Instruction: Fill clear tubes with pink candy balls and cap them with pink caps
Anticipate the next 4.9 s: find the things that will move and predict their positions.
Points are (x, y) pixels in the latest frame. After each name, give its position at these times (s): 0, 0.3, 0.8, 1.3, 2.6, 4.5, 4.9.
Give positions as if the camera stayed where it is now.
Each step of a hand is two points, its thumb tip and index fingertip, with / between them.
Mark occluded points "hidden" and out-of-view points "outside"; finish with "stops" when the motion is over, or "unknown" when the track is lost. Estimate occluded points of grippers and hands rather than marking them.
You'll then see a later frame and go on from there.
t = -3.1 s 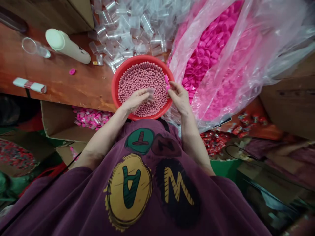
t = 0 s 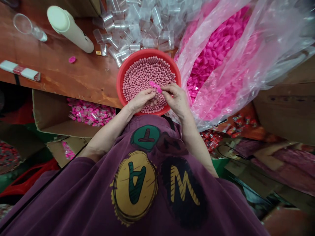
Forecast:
clear plastic tubes: (155, 96) (153, 97) (157, 93) (157, 97) (162, 100) hidden hidden
pink caps: (156, 87) (153, 90) (157, 82) (157, 88) (167, 98) hidden hidden
left hand: (160, 91)/(158, 94) (157, 93)/(155, 95) (161, 92)/(159, 92) (162, 93)/(159, 96) (172, 104)/(167, 104) unknown
right hand: (160, 90)/(158, 91) (159, 94)/(154, 94) (162, 88)/(160, 87) (161, 92)/(159, 92) (170, 84)/(160, 86) (158, 100)/(155, 99) (157, 103)/(156, 101)

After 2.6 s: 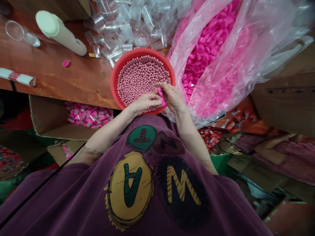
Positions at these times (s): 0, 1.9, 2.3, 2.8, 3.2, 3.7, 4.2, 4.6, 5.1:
clear plastic tube: hidden hidden hidden (113, 48) (133, 96) stops
clear plastic tube: hidden hidden hidden hidden (129, 76) (144, 87) stops
clear plastic tube: hidden hidden hidden hidden hidden hidden (127, 51) (129, 64) (143, 97)
right hand: (163, 82)/(154, 84) (154, 99)/(151, 98) stops

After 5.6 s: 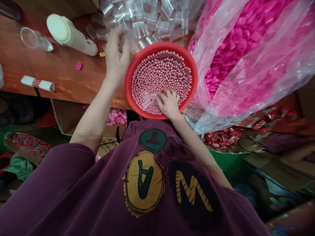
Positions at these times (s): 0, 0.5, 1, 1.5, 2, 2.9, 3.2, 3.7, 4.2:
clear plastic tubes: (126, 38) (154, 91) (153, 86) (151, 88) (156, 94) (142, 98) (154, 92) (159, 85) (165, 78)
left hand: (128, 44)/(131, 35) (155, 93)/(153, 93) (158, 99)/(158, 97) (155, 101)/(152, 97) (155, 96)/(157, 95) (140, 93)/(135, 93) (153, 95)/(149, 94) (148, 76)/(152, 76) (168, 84)/(168, 77)
right hand: (156, 96)/(157, 93) (176, 80)/(170, 82) (158, 102)/(158, 96) (158, 98)/(160, 91) (160, 99)/(159, 99) (148, 96)/(149, 88) (152, 95)/(151, 87) (175, 94)/(173, 89) unknown

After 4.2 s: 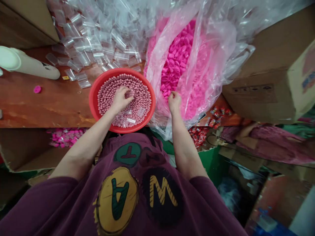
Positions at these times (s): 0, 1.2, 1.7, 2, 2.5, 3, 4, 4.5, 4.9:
clear plastic tubes: (129, 94) (137, 100) (136, 103) (136, 105) (135, 108) (136, 109) (134, 110) (65, 140) hidden
pink caps: hidden (143, 93) (140, 96) (138, 98) (137, 100) (138, 104) (135, 103) (64, 136) hidden
left hand: (132, 98)/(132, 92) (135, 97)/(138, 96) (139, 101)/(140, 100) (141, 100)/(140, 101) (139, 100)/(139, 105) (142, 101)/(141, 105) (137, 104)/(136, 108) (70, 133)/(64, 128) (127, 108)/(128, 105)

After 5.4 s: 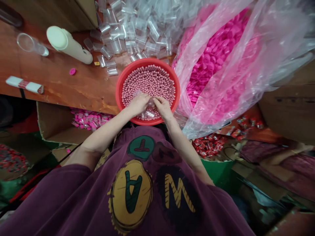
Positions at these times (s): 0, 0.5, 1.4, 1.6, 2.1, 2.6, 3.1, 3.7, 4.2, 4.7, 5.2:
clear plastic tubes: (151, 100) (152, 98) (156, 94) (152, 99) (157, 99) (163, 97) (161, 101) (155, 102) stops
pink caps: hidden hidden hidden hidden hidden (204, 91) (164, 95) (157, 97) stops
left hand: (146, 101)/(150, 101) (154, 94)/(158, 90) (157, 85)/(159, 92) (156, 93)/(153, 95) (161, 91)/(161, 95) (163, 100)/(167, 92) (165, 100)/(165, 96) (159, 96)/(158, 95) (160, 98)/(157, 95) (159, 97)/(155, 97) (158, 99)/(155, 97)
right hand: (152, 97)/(151, 96) (169, 106)/(166, 104) (162, 101)/(160, 101) (163, 101)/(159, 98) (196, 96)/(191, 94) (199, 86)/(198, 87) (166, 96)/(163, 94) (161, 103)/(159, 94) (149, 108)/(156, 91) stops

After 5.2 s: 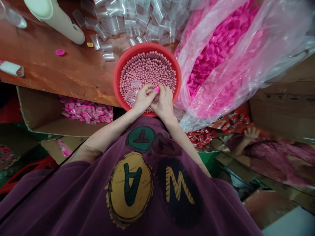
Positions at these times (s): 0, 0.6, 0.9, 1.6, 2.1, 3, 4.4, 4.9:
clear plastic tubes: (155, 96) (155, 95) (155, 95) (154, 100) (154, 100) (104, 112) hidden hidden
pink caps: (157, 89) (157, 88) (158, 90) (156, 94) (156, 94) (106, 109) hidden hidden
clear plastic tubes: hidden hidden hidden hidden hidden (138, 85) (148, 82) (154, 87)
left hand: (159, 90)/(155, 88) (159, 87)/(157, 87) (158, 98)/(156, 86) (156, 94)/(158, 94) (155, 94)/(157, 95) (105, 101)/(103, 101) (146, 81)/(147, 79) (151, 87)/(154, 88)
right hand: (150, 99)/(155, 84) (148, 99)/(154, 82) (150, 99)/(156, 84) (148, 102)/(153, 91) (146, 106)/(153, 88) (136, 91)/(133, 82) (148, 87)/(147, 75) (153, 91)/(153, 83)

